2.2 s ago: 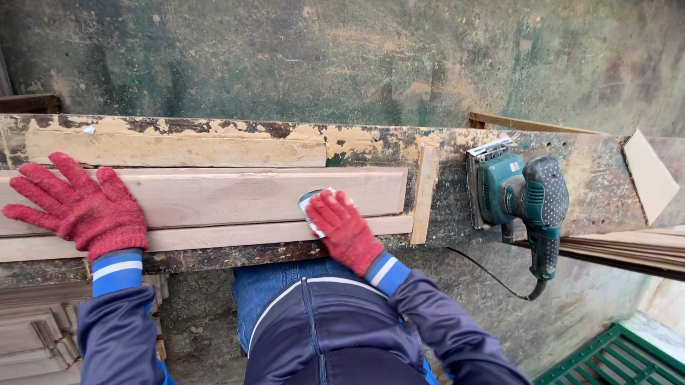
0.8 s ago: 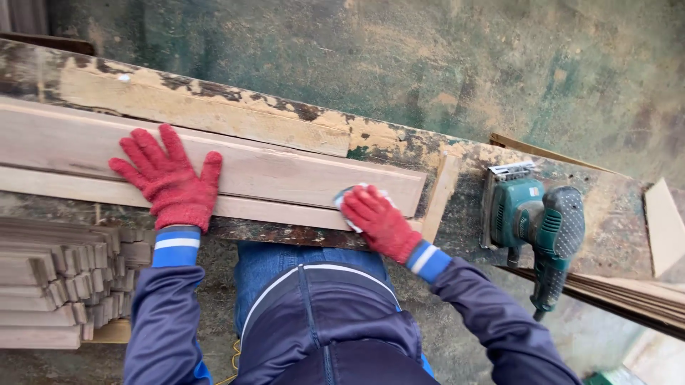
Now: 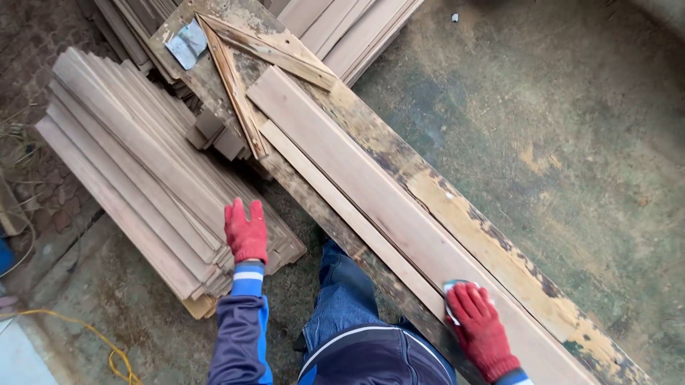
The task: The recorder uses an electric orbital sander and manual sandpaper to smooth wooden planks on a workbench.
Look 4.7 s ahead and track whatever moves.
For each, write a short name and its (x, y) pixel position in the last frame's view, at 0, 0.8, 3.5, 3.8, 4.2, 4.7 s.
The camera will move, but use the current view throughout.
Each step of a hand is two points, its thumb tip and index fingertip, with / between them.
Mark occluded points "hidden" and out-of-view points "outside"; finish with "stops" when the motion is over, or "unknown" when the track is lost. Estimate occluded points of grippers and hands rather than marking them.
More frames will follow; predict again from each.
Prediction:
long pale wooden plank: (423, 244) (379, 192) (371, 217) (367, 213) (395, 236) (395, 236)
worn light-blue sandpaper piece: (458, 299) (250, 67) (444, 314) (436, 322) (321, 195) (298, 189)
left hand: (258, 203)/(238, 199) (260, 52)/(260, 58) unknown
right hand: (449, 321)/(449, 291) (237, 79)/(241, 66) (474, 321)/(466, 312) (457, 333)/(451, 334) (315, 213)/(312, 194) (289, 198)/(296, 195)

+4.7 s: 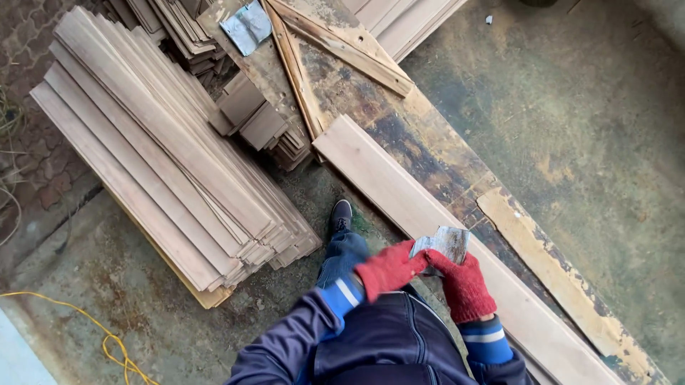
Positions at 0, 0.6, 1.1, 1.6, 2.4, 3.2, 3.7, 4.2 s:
long pale wooden plank: (471, 262) (465, 261) (460, 251) (461, 245) (461, 246) (471, 253) (470, 277) (466, 261)
worn light-blue sandpaper piece: (443, 247) (354, 165) (344, 157) (330, 139) (376, 172) (402, 196) (372, 217) (338, 187)
left hand: (430, 255)/(431, 254) (338, 121)/(332, 114) (339, 110)/(330, 110) (342, 109)/(330, 108) (361, 92)/(341, 94) (362, 103)/(341, 101) (345, 156)/(340, 141) (341, 147)/(343, 137)
right hand: (434, 256)/(433, 249) (345, 163)/(355, 164) (337, 159)/(346, 154) (322, 140)/(334, 138) (366, 172)/(374, 170) (391, 194)/(400, 190) (364, 217)/(372, 211) (341, 187)/(344, 185)

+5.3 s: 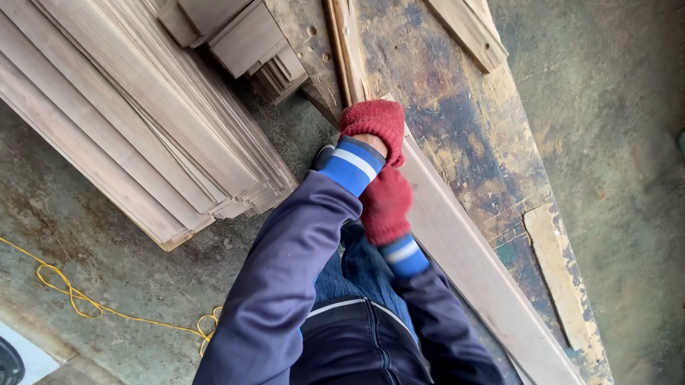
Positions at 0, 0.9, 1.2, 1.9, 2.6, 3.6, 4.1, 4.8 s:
long pale wooden plank: (471, 262) (479, 272) (484, 295) (472, 259) (469, 212) (466, 213) (473, 236) (474, 240)
worn light-blue sandpaper piece: hidden (436, 275) (437, 285) (411, 223) (401, 180) (436, 229) (443, 248) (470, 278)
left hand: (386, 145)/(384, 125) (381, 155)/(363, 132) (367, 151)/(343, 146) (319, 55)/(302, 53) (409, 74)/(411, 13) (408, 70)/(414, 10) (417, 64)/(432, 9) (479, 187)/(500, 152)
right hand: (368, 168)/(370, 181) (430, 273)/(442, 280) (426, 285)/(440, 291) (406, 222)/(419, 225) (392, 186)/(406, 180) (432, 231)/(446, 232) (439, 248)/(453, 246) (467, 277)/(478, 279)

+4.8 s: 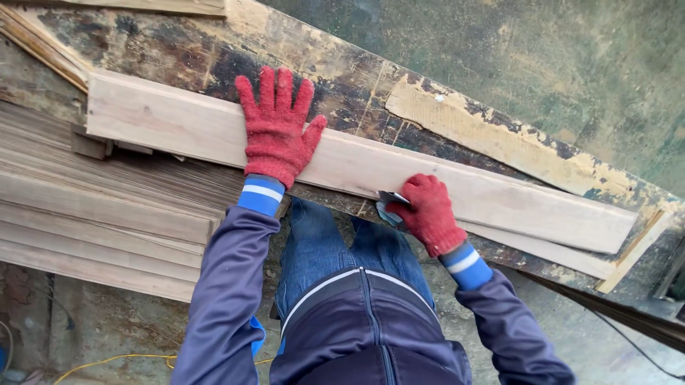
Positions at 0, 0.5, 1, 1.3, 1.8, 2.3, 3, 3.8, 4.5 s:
long pale wooden plank: (364, 169) (363, 169) (355, 167) (350, 164) (364, 163) (425, 183) (437, 191) (426, 185) (333, 150)
worn light-blue sandpaper piece: (392, 206) (396, 206) (413, 213) (401, 210) (481, 220) (520, 242) (562, 256) (588, 240) (401, 254)
left hand: (325, 119)/(309, 76) (322, 120)/(308, 78) (324, 121)/(308, 86) (325, 120)/(308, 84) (335, 119)/(314, 78) (472, 167)/(460, 132) (458, 164)/(462, 128) (374, 146)/(365, 126) (60, 85)/(38, 73)
right hand: (388, 208)/(402, 202) (391, 208)/(403, 200) (403, 215)/(423, 207) (397, 213)/(415, 205) (471, 220)/(493, 217) (511, 239)/(528, 236) (556, 252)/(573, 252) (588, 251)/(591, 245) (411, 261)/(418, 238)

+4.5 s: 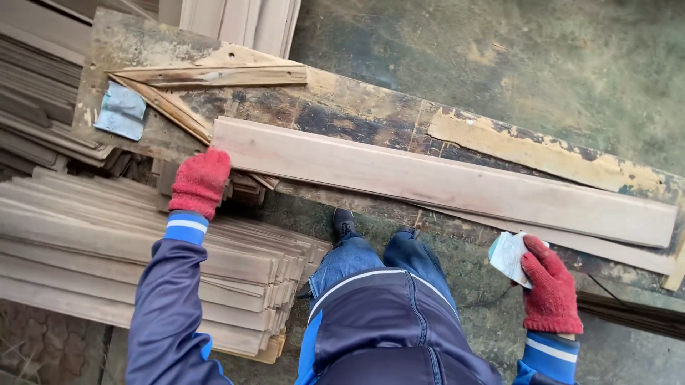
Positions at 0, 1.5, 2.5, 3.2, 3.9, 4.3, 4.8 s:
long pale wooden plank: (433, 180) (437, 181) (453, 193) (449, 180) (444, 189) (444, 166) (444, 166)
worn light-blue sandpaper piece: (514, 258) (507, 198) (288, 181) (273, 157) stops
left hand: (244, 152)/(231, 146) (235, 121)/(228, 102) (244, 206)/(253, 162) (232, 145)/(238, 146) (229, 133)/(220, 128) (289, 130)/(294, 129) (354, 206)/(362, 199)
right hand: (527, 260)/(527, 241) (489, 215)/(509, 198) (304, 200)/(284, 186) (338, 206)/(335, 165) (361, 217)/(344, 194) (389, 204)/(351, 191) (404, 208)/(356, 197)

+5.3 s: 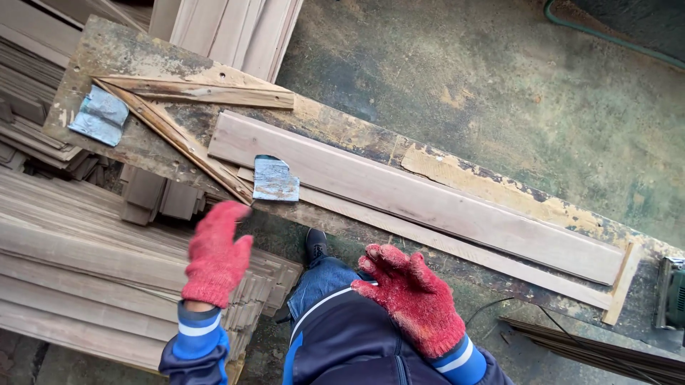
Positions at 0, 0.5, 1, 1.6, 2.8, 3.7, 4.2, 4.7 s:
long pale wooden plank: (412, 198) (412, 198) (412, 198) (414, 186) (430, 201) (440, 194) (439, 191) (435, 191)
worn light-blue sandpaper piece: (275, 180) (275, 180) (253, 167) (215, 112) (373, 166) (375, 155) stops
left hand: (246, 242)/(246, 211) (233, 238)/(225, 233) (218, 191)/(214, 187) (216, 139)/(219, 141) (224, 151)/(205, 143) (227, 139)/(227, 148) (263, 147)/(262, 148) (165, 194)/(136, 198)
right hand: (416, 255)/(383, 248) (366, 255)/(367, 259) (277, 192)/(262, 168) (227, 151)/(218, 130) (380, 196)/(379, 178) (383, 188)/(381, 164) stops

